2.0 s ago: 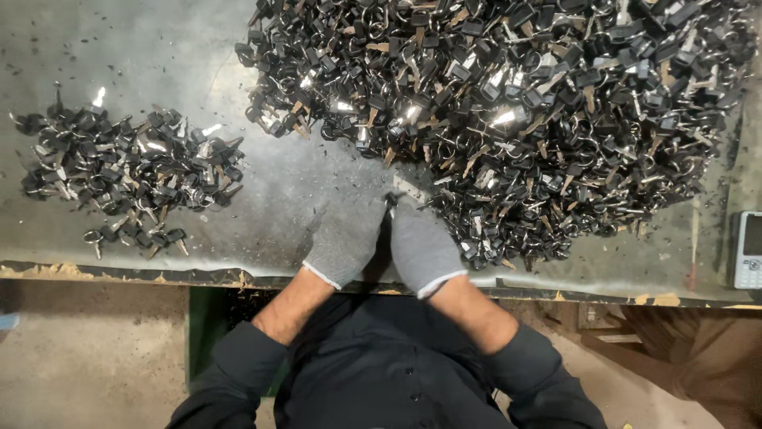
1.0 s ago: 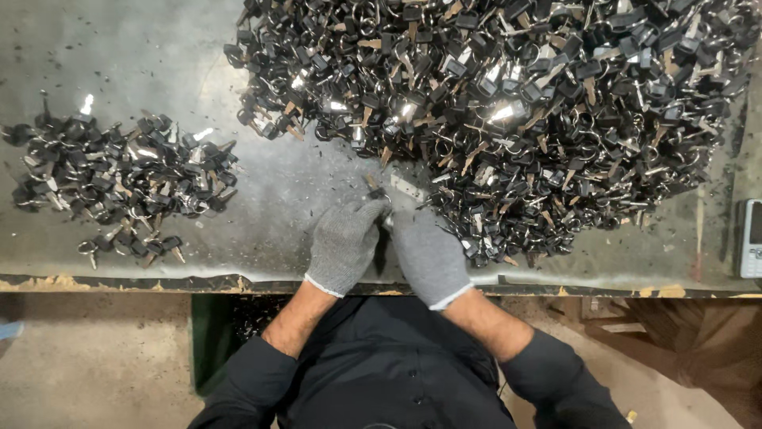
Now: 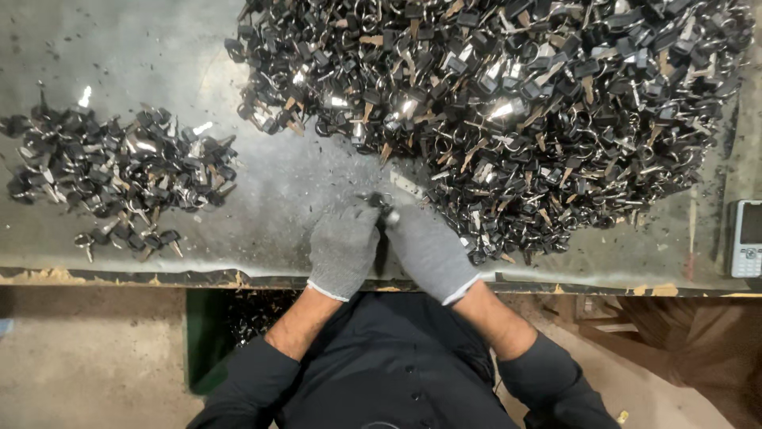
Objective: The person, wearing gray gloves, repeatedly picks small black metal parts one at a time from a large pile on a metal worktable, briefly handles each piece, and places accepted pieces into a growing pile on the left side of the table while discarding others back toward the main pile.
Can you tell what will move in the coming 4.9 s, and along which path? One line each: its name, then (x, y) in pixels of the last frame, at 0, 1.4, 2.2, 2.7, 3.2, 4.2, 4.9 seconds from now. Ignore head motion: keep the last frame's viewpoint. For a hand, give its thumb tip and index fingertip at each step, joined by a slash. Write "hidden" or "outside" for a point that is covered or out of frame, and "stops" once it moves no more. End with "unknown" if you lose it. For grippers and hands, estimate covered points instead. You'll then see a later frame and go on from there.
black-headed keys on a ring: (377, 203) (381, 201) (384, 202) (393, 217) (386, 212) (238, 156) (238, 156)
black-headed keys on a ring: hidden hidden hidden hidden hidden (390, 179) (392, 200)
left hand: (376, 222)/(379, 203) (370, 223)/(375, 207) (366, 224)/(378, 196) (375, 224)/(370, 220) (375, 233)/(374, 224) (384, 214)/(386, 183) (373, 221)/(382, 197)
right hand: (396, 223)/(411, 218) (388, 231)/(401, 215) (399, 233)/(405, 217) (406, 245)/(400, 223) (393, 230)/(405, 219) (405, 233)/(409, 218) (401, 222)/(411, 214)

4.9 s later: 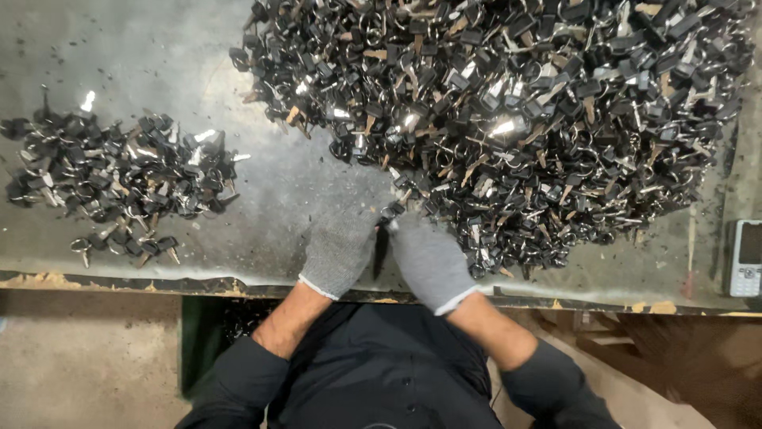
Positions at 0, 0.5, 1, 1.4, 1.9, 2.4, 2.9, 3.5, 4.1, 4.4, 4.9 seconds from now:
small metal hand tool: (393, 225) (379, 252) (393, 221) (396, 218) (399, 214) hidden hidden hidden hidden hidden hidden
left hand: (370, 233)/(380, 208) (368, 216)/(384, 194) (370, 226)/(372, 210) (364, 227)/(373, 208) (371, 225)/(368, 213) (371, 228)/(375, 209) (368, 227)/(382, 208) (369, 235)/(381, 219) (366, 232)/(371, 219) (365, 239)/(367, 224) (375, 244)/(370, 232)
right hand: (399, 235)/(410, 226) (383, 263)/(388, 246) (389, 236)/(406, 221) (399, 236)/(404, 221) (399, 231)/(407, 227) (394, 228)/(404, 211) (395, 238)/(405, 225) (396, 240)/(401, 223) (395, 240)/(408, 229) (403, 248)/(406, 230) (398, 248)/(409, 235)

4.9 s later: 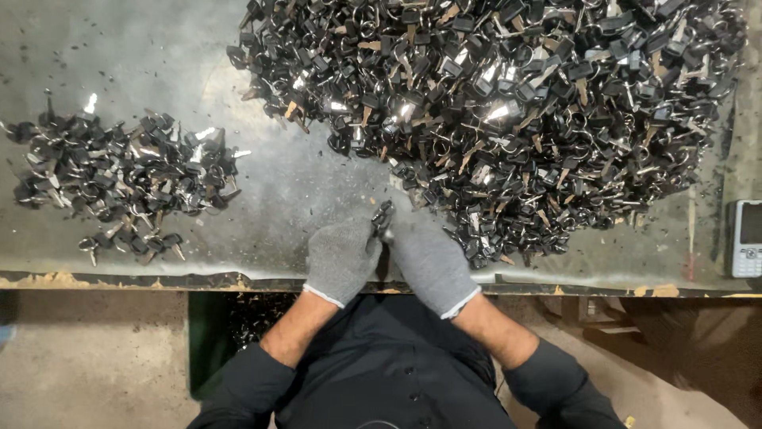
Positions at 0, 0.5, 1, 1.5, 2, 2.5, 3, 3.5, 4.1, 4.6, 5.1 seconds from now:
black-headed keys on a ring: (382, 216) (382, 213) (347, 198) (215, 113) stops
black-headed keys on a ring: hidden hidden hidden (401, 208) (387, 209) (397, 208) (386, 202) (383, 205) (391, 214) stops
small metal hand tool: hidden (407, 225) (394, 221) (420, 217) (401, 229) (400, 222) (398, 214) hidden hidden (398, 213) (412, 225)
left hand: (376, 237)/(370, 226) (384, 223)/(382, 193) (354, 211)/(353, 197) (390, 217)/(387, 203) (375, 225)/(373, 201) (377, 228)/(387, 207) (374, 225)/(375, 194) (372, 226)/(380, 207) (378, 234)/(383, 225) (383, 238)/(376, 225) (379, 226)/(388, 205)
right hand: (399, 240)/(409, 227) (407, 243)/(416, 231) (398, 234)/(410, 232) (417, 236)/(427, 214) (400, 240)/(406, 220) (406, 246)/(409, 227) (397, 229)/(412, 219) (397, 231)/(400, 212) (394, 240)/(398, 229) (398, 232)/(411, 222) (412, 247)/(418, 234)

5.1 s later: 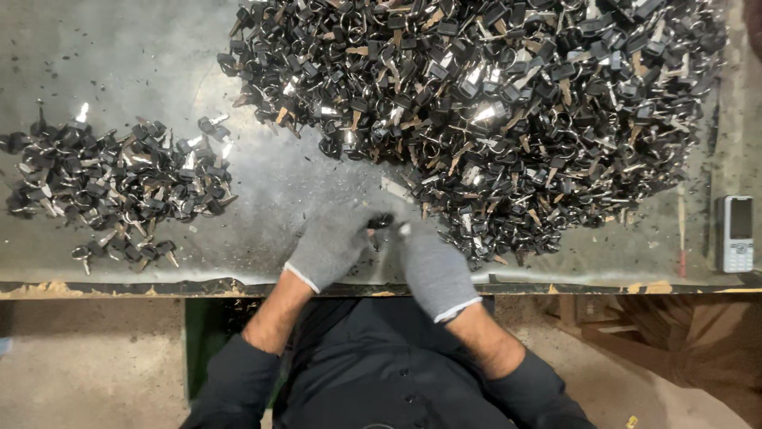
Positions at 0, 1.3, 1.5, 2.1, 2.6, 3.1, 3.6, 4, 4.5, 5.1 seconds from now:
black-headed keys on a ring: (380, 222) (368, 196) (371, 200) (381, 214) hidden hidden hidden hidden hidden hidden
black-headed keys on a ring: hidden hidden hidden hidden hidden (398, 217) (373, 204) (378, 203) (380, 201) (385, 201)
small metal hand tool: (404, 230) hidden hidden hidden hidden (399, 237) (385, 217) (386, 220) hidden hidden
left hand: (371, 233)/(379, 212) (363, 219)/(370, 205) (363, 220)/(361, 210) (368, 232)/(362, 228) (407, 224)/(401, 204) (399, 225)/(393, 211) (370, 223)/(370, 212) (370, 226)/(373, 205) (373, 225)/(374, 213) (364, 224)/(380, 187)
right hand: (404, 252)/(410, 239) (378, 229)/(390, 213) (387, 228)/(405, 219) (390, 229)/(406, 217) (400, 263)/(409, 233) (400, 254)/(411, 234) (382, 234)/(393, 223) (393, 234)/(402, 218) (401, 237)/(403, 218) (403, 231)/(405, 213)

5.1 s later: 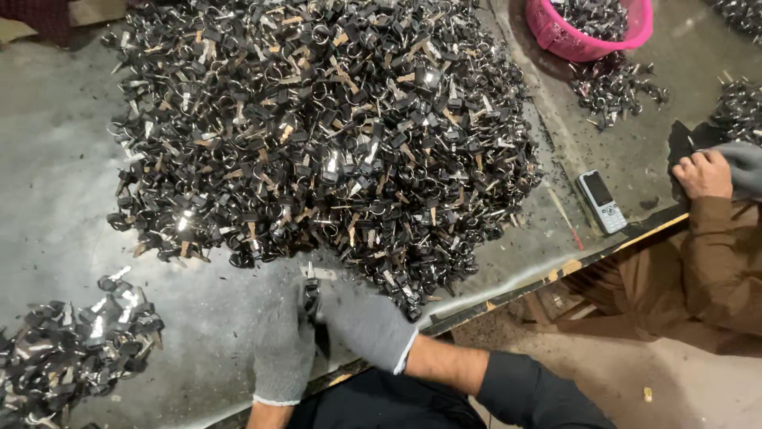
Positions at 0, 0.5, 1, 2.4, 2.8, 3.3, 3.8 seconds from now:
left hand: (298, 318)/(301, 279) (306, 319)/(302, 311) (308, 325)/(305, 321) (302, 315)/(301, 303) stops
right hand: (337, 311)/(334, 292) (334, 318)/(335, 302) (332, 322)/(332, 305) (322, 314)/(327, 298) (336, 308)/(330, 293) stops

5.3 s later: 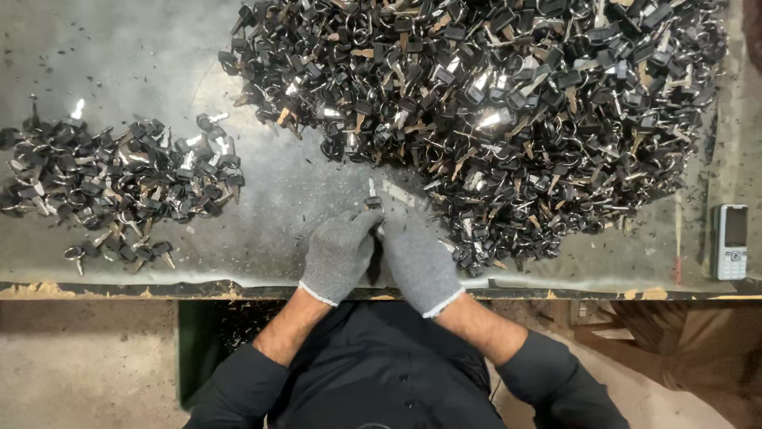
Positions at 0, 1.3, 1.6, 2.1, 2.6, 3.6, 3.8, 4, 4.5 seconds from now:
black-headed keys on a ring: (373, 203) (242, 173) hidden hidden hidden hidden hidden hidden hidden
black-headed keys on a ring: hidden hidden hidden (325, 183) (387, 223) (384, 214) stops
small metal hand tool: hidden (388, 235) (387, 233) (382, 248) (388, 248) (389, 220) (390, 213) (392, 217) (398, 228)
small heap of black-headed keys: (119, 182) (119, 182) (81, 179) (94, 178) stops
left hand: (363, 231)/(375, 212) (288, 191)/(279, 184) (194, 133)/(162, 107) (338, 178)/(333, 168) (377, 229)/(384, 201) (368, 233)/(374, 215) (370, 229)/(373, 209) (371, 228)/(381, 202) (370, 226)/(369, 200)
right hand: (389, 246)/(392, 230) (389, 246)/(400, 236) (386, 247)/(396, 237) (385, 258)/(393, 225) (393, 260)/(398, 246) (393, 244)/(395, 228) (405, 242)/(405, 229) (406, 240)/(406, 222) (396, 241)/(406, 233)

